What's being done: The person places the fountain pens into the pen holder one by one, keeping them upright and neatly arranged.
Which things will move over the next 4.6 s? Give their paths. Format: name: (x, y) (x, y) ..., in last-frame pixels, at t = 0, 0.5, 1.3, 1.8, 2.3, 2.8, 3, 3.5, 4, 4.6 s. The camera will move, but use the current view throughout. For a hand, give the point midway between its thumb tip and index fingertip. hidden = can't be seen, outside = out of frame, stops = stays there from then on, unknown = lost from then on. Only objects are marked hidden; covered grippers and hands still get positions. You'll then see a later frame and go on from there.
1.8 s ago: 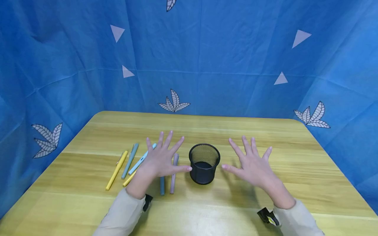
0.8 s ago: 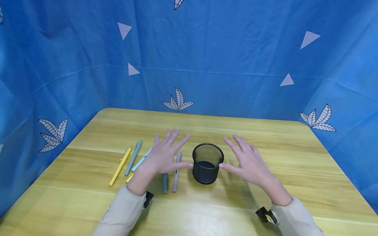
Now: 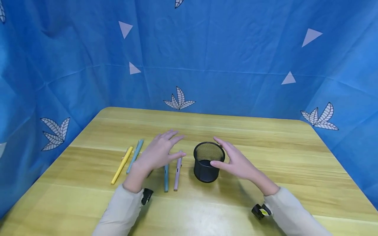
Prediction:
left hand: (186, 145) (171, 138) (157, 136) (146, 136) (138, 137) (133, 143) (132, 146) (133, 151) stops

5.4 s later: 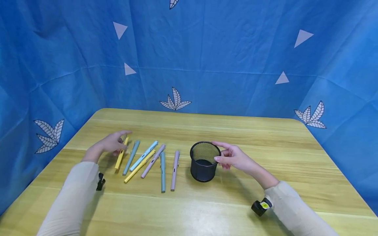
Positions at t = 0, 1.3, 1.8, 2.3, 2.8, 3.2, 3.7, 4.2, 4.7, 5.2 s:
yellow fountain pen: (122, 153) (140, 145) (151, 142) (157, 141) (164, 139) (172, 137) (178, 136) (184, 133) (189, 129) (192, 131)
left hand: (132, 139) (150, 134) (160, 131) (166, 130) (173, 129) (179, 127) (185, 125) (190, 122) (193, 118) (197, 121)

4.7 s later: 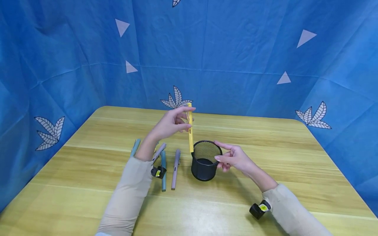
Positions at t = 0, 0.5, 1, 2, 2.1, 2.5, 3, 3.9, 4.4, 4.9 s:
yellow fountain pen: (191, 128) (194, 131) (196, 136) (202, 148) (203, 148) (203, 151) (205, 157) stops
left hand: (195, 117) (199, 120) (200, 125) (202, 135) (203, 137) (203, 139) (203, 140) (200, 138) (197, 137) (192, 136)

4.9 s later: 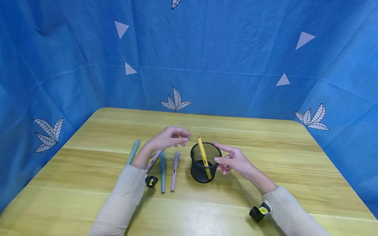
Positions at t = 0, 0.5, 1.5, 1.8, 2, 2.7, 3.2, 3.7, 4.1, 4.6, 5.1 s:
left hand: (191, 137) (185, 137) (169, 135) (164, 135) (161, 134) (150, 133) (145, 135) (141, 141) (140, 145) stops

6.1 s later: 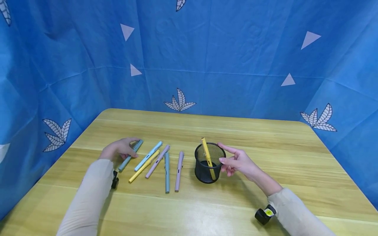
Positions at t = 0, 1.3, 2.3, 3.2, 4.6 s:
gray-blue fountain pen: (131, 155) (139, 141) (155, 132) (169, 131) (197, 137)
left hand: (142, 147) (151, 132) (167, 123) (180, 122) (204, 127)

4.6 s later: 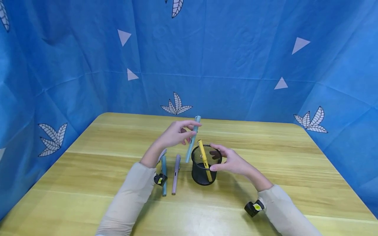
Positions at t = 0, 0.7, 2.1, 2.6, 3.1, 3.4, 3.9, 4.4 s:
gray-blue fountain pen: (193, 139) (198, 139) (200, 152) (201, 159) stops
left hand: (200, 129) (204, 127) (201, 143) (202, 144) (200, 145) (199, 146) (196, 143) (192, 142)

